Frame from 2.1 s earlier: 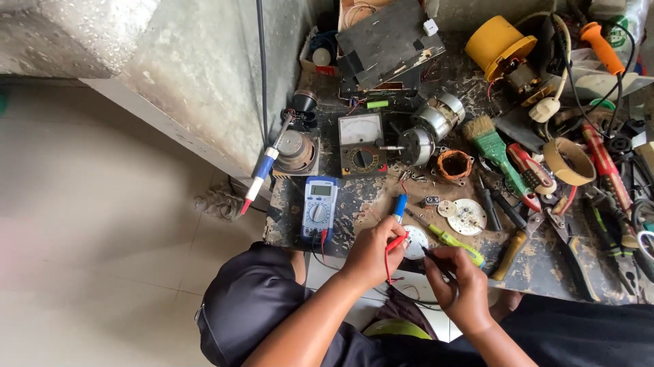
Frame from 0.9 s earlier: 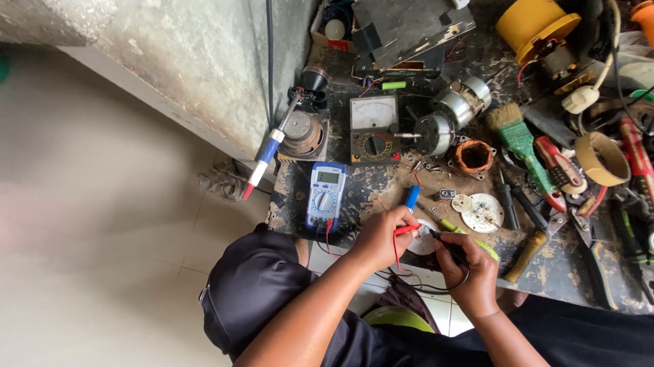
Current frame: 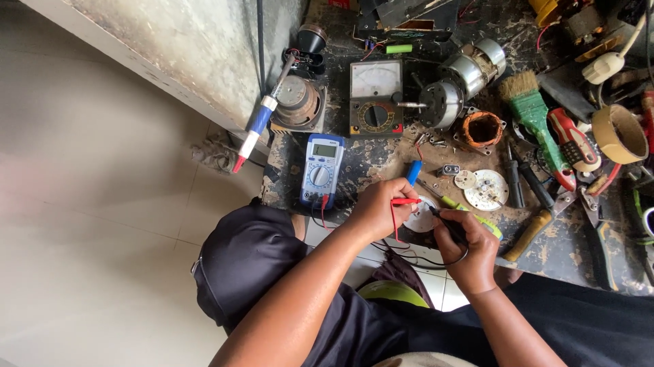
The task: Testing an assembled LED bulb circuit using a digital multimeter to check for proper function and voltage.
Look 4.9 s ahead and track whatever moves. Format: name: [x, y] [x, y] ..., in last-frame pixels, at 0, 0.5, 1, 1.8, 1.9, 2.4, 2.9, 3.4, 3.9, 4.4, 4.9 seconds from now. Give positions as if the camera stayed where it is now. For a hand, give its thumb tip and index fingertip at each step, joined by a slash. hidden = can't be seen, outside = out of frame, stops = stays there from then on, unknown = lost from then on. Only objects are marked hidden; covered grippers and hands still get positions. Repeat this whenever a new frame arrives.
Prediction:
black multimeter probe: [446, 220] [448, 220] [447, 220] [448, 219] [448, 219] [447, 221] [447, 221] [446, 222] [448, 225] [454, 226] [458, 227]

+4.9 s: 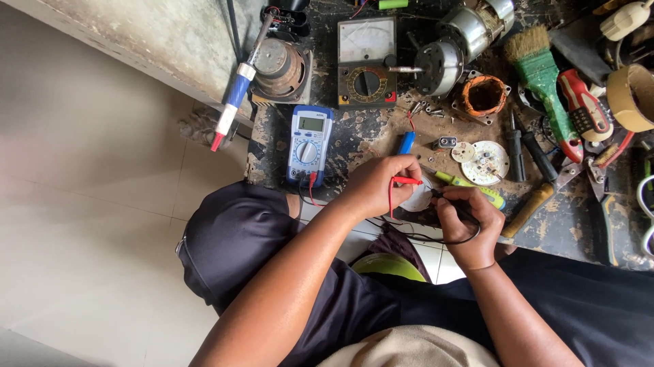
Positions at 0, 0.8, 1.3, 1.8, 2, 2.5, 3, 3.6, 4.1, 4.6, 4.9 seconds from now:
red multimeter probe: [407, 180] [407, 171] [407, 170] [398, 186] [400, 188] [404, 200] stops
left hand: [407, 189]/[414, 184] [411, 181]/[413, 180] [419, 179]/[414, 177] [400, 191]/[403, 190] [399, 191]/[403, 192] [404, 202]/[407, 202] [404, 202]/[407, 201] [407, 201]/[408, 200] [413, 209]/[413, 204] stops
right hand: [445, 199]/[446, 196] [443, 198]/[445, 193] [449, 194]/[448, 192] [448, 198]/[446, 197] [446, 202]/[445, 202] [447, 207]/[446, 206] stops

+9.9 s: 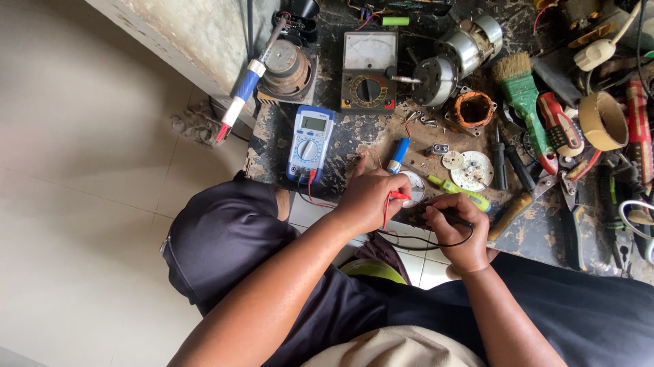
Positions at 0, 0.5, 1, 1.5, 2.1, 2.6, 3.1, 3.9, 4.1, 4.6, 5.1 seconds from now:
black multimeter probe: [448, 214] [450, 208] [446, 211] [445, 213] [447, 214] [448, 213] [447, 213] [434, 208] stops
right hand: [430, 209]/[435, 209] [431, 200]/[435, 202] [432, 204]/[437, 205] [431, 207]/[434, 207] [430, 207]/[434, 208] [432, 206]/[435, 208] [433, 204]/[437, 206] [424, 201]/[429, 201] [419, 201]/[423, 196] [421, 199]/[425, 198] [423, 196]/[426, 198]

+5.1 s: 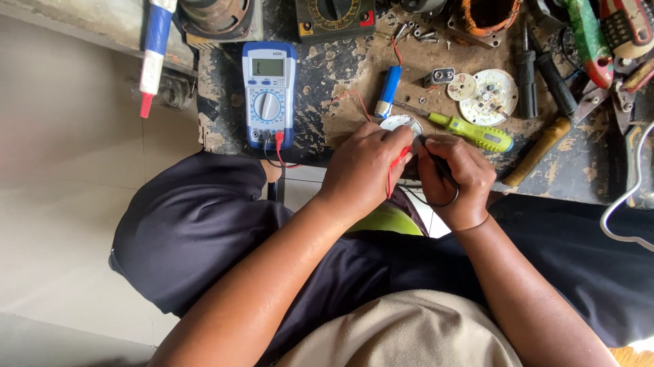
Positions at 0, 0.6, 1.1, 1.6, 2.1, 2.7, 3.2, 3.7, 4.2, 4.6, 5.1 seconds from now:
red multimeter probe: [401, 157] [402, 154] [403, 161] [403, 148] [400, 154] [416, 152] [427, 135] [437, 119] [453, 117] [456, 116] [459, 117]
black multimeter probe: [437, 161] [426, 154] [420, 157] [440, 149] [444, 152] [451, 155] [461, 140] [480, 136] [474, 139] [471, 142] [471, 143]
lime green screwdriver: [467, 129] [467, 129] [467, 129] [467, 129] [467, 129] [467, 129] [471, 115] [497, 114] [500, 119] stops
left hand: [405, 159]/[411, 144] [407, 154]/[410, 143] [405, 152]/[407, 144] [406, 152]/[406, 143] [410, 154]/[396, 150] [419, 148]/[409, 148] [428, 135]/[426, 125] [434, 127]/[428, 121] [445, 130]/[444, 115] [435, 125]/[436, 122] [436, 124]/[435, 135]
right hand: [423, 147]/[427, 149] [416, 147]/[416, 146] [417, 144]/[418, 143] [427, 143]/[433, 137] [428, 147]/[433, 140] [430, 149]/[435, 139] [442, 131]/[445, 119] [459, 125]/[464, 112] [449, 131]/[454, 114] [453, 135]/[453, 117] [448, 139]/[456, 114]

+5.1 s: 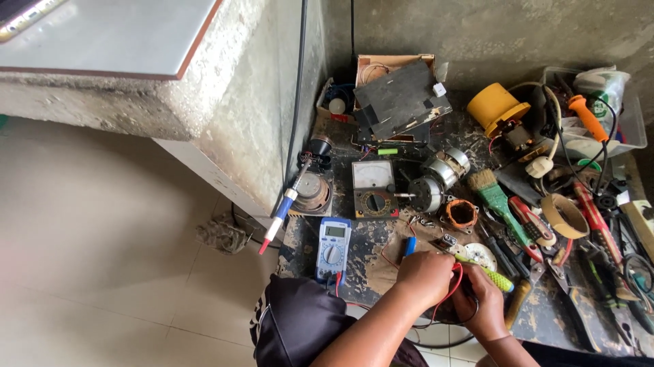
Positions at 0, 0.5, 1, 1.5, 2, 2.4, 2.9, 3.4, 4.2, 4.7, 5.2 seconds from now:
red multimeter probe: [456, 267] [456, 270] [445, 275] [443, 271] [447, 263] [445, 255] [442, 256] [437, 256] [438, 294] [432, 280] [440, 292]
black multimeter probe: [467, 286] [465, 285] [462, 280] [462, 283] [465, 288] [492, 276] [519, 288] [498, 270] [471, 277] [472, 297] [481, 310]
round white LED board with wires: hidden hidden hidden hidden hidden hidden [430, 275] [431, 273] [430, 271] [431, 260] [430, 260]
lime green screwdriver: [484, 272] [485, 271] [483, 269] [480, 267] [480, 270] [468, 261] [499, 257] [516, 242] stops
small cream LED disc: [459, 253] [459, 253] [459, 253] [459, 253] [459, 253] [459, 253] [459, 253] [459, 253] [455, 267] [451, 288] [452, 288]
left hand: [443, 271]/[442, 278] [455, 271]/[441, 280] [444, 275]/[437, 282] [438, 274]/[437, 283] [444, 267]/[432, 280] [444, 262]/[429, 269] [440, 268]/[432, 269] [436, 266]/[429, 266] [436, 296]/[447, 287] [439, 278]/[445, 267] [441, 298]/[448, 290]
right hand: [451, 283]/[453, 266] [451, 282]/[453, 269] [453, 279]/[453, 267] [458, 288]/[450, 272] [457, 287]/[449, 281] [477, 280]/[474, 267] [509, 277]/[505, 269] [489, 266]/[490, 257] [460, 288]/[461, 284] [466, 308]/[459, 300] [473, 304]/[470, 295]

